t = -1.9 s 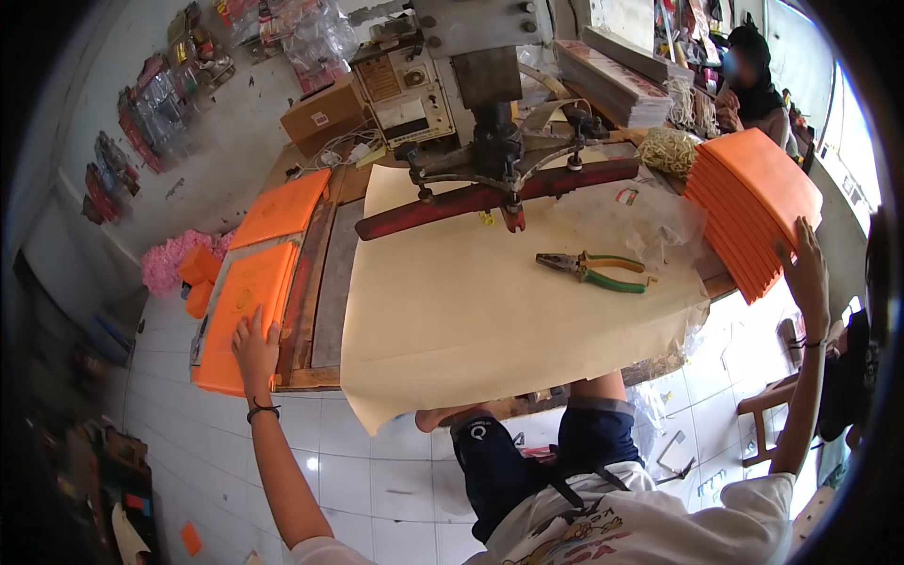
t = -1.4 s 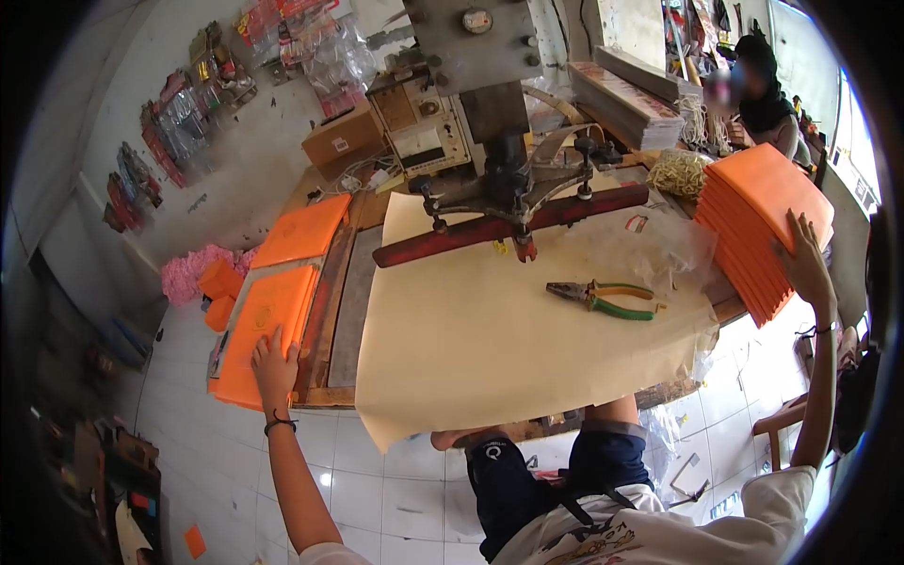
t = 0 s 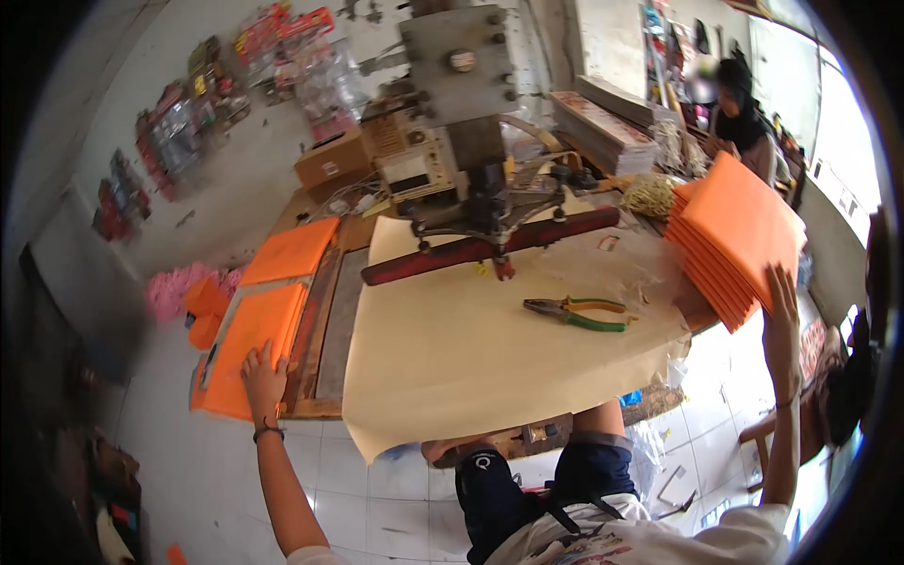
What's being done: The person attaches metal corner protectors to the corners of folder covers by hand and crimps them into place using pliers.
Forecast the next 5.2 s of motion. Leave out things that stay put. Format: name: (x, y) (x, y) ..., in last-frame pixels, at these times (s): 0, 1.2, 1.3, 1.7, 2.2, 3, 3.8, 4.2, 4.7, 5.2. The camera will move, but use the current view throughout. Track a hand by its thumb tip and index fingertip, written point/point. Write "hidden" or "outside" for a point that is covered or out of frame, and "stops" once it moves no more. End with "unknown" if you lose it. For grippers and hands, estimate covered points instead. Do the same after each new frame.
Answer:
orange folder cover with gold emblem: (744, 223) (419, 390) (412, 402) (394, 436) (424, 407) (414, 362) (410, 336) (413, 336) (411, 341) (405, 335)
left hand: (283, 359)/(266, 342) (350, 464)/(355, 444) (353, 479)/(355, 458) (432, 506)/(407, 492) (515, 508)/(479, 477) (498, 459)/(486, 448) (454, 399)/(429, 364) (457, 398)/(427, 364) (454, 397)/(428, 364) (467, 393)/(428, 366)
right hand: (772, 308)/(772, 272) (545, 434)/(535, 417) (533, 434)/(522, 410) (510, 389)/(511, 358) (500, 426)/(488, 417) (503, 420)/(502, 442) (674, 290)/(666, 302) (654, 294)/(656, 290) (661, 297)/(662, 286) (494, 362)/(488, 353)

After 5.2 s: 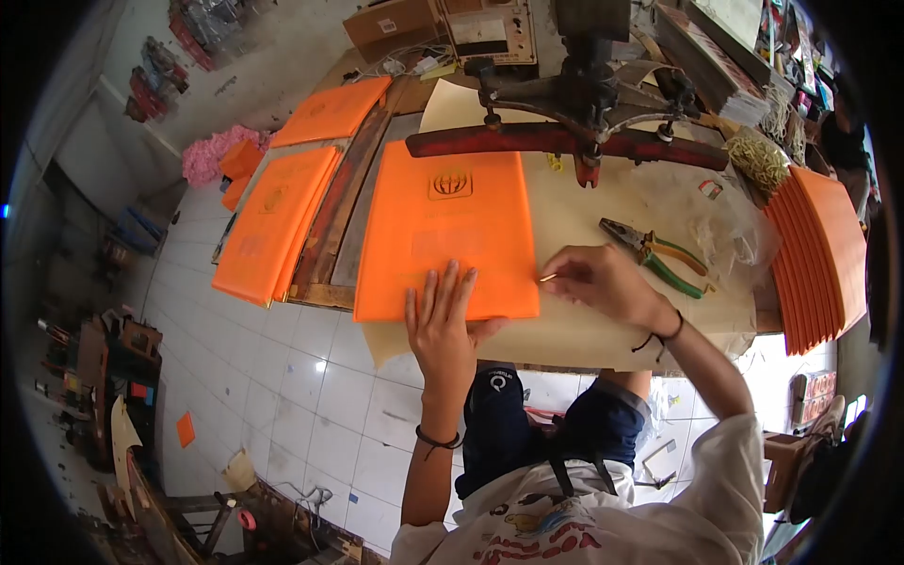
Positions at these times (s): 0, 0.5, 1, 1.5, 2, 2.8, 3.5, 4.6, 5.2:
small gold metal corner protector: (547, 278) (532, 264) (530, 264) (530, 261) hidden hidden hidden hidden hidden
left hand: (510, 318)/(471, 273) (517, 313)/(469, 272) (517, 312)/(467, 270) (512, 309)/(468, 269) (538, 287)/(518, 265) (551, 271)/(546, 238) (539, 271)/(542, 240) stops
right hand: (553, 290)/(548, 277) (536, 274)/(529, 264) (532, 271)/(528, 266) (531, 263)/(524, 262) (536, 261)/(532, 270) (551, 253)/(538, 257) (554, 267)/(551, 261) (554, 259)/(545, 254) (548, 261)/(547, 253)

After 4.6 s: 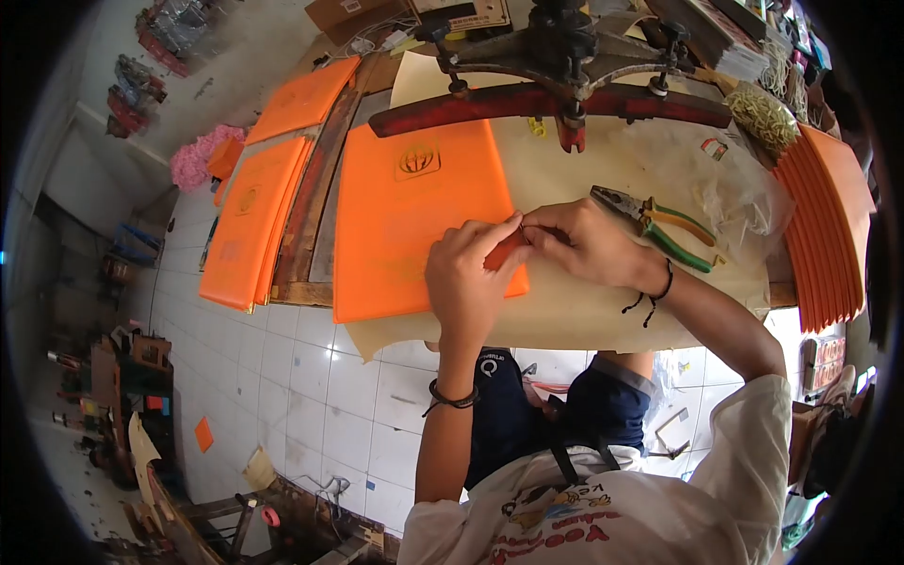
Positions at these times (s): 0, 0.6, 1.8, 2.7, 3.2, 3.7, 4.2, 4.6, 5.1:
left hand: (527, 251)/(516, 216) (524, 253)/(516, 216) (524, 253)/(518, 217) (518, 252)/(517, 219) (520, 254)/(517, 228) (523, 251)/(514, 237) stops

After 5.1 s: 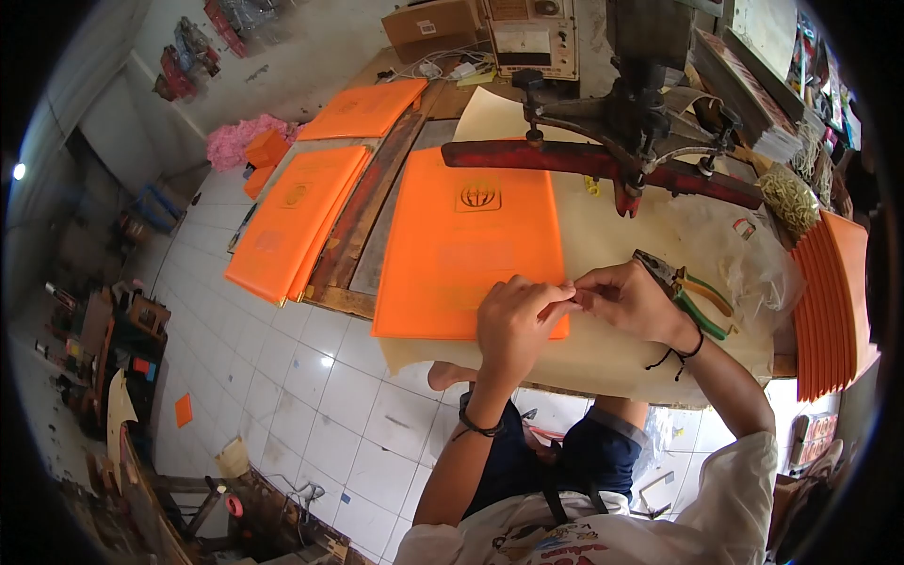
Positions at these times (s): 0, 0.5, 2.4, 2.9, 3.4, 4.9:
small gold metal corner protector: (572, 290) (572, 294) hidden (581, 265) (575, 273) (577, 277)

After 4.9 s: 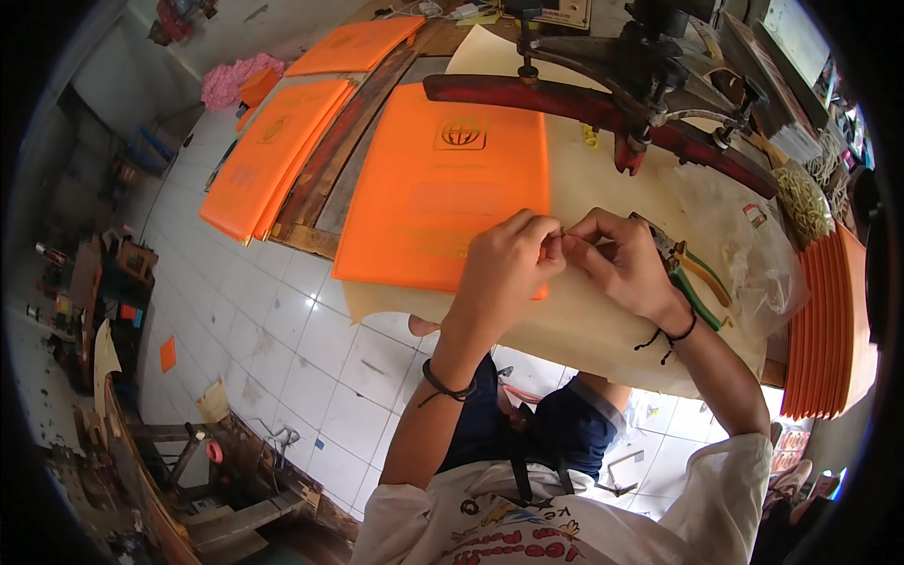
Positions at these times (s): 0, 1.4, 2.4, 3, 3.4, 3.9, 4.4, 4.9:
small gold metal corner protector: (562, 233) (567, 226) hidden hidden (574, 222) (570, 229) (581, 222) (571, 235)
left hand: (551, 247)/(551, 230) (553, 230)/(551, 226) (555, 240)/(552, 228) (550, 233)/(544, 226) (556, 235)/(543, 233) (558, 243)/(553, 232) (560, 230)/(556, 222) (562, 248)/(560, 233)
right hand: (571, 246)/(575, 245) (578, 237)/(576, 239) (571, 239)/(576, 237) (574, 235)/(579, 235) (582, 234)/(588, 237) (575, 238)/(582, 238) (588, 226)/(591, 230) (576, 246)/(583, 238)

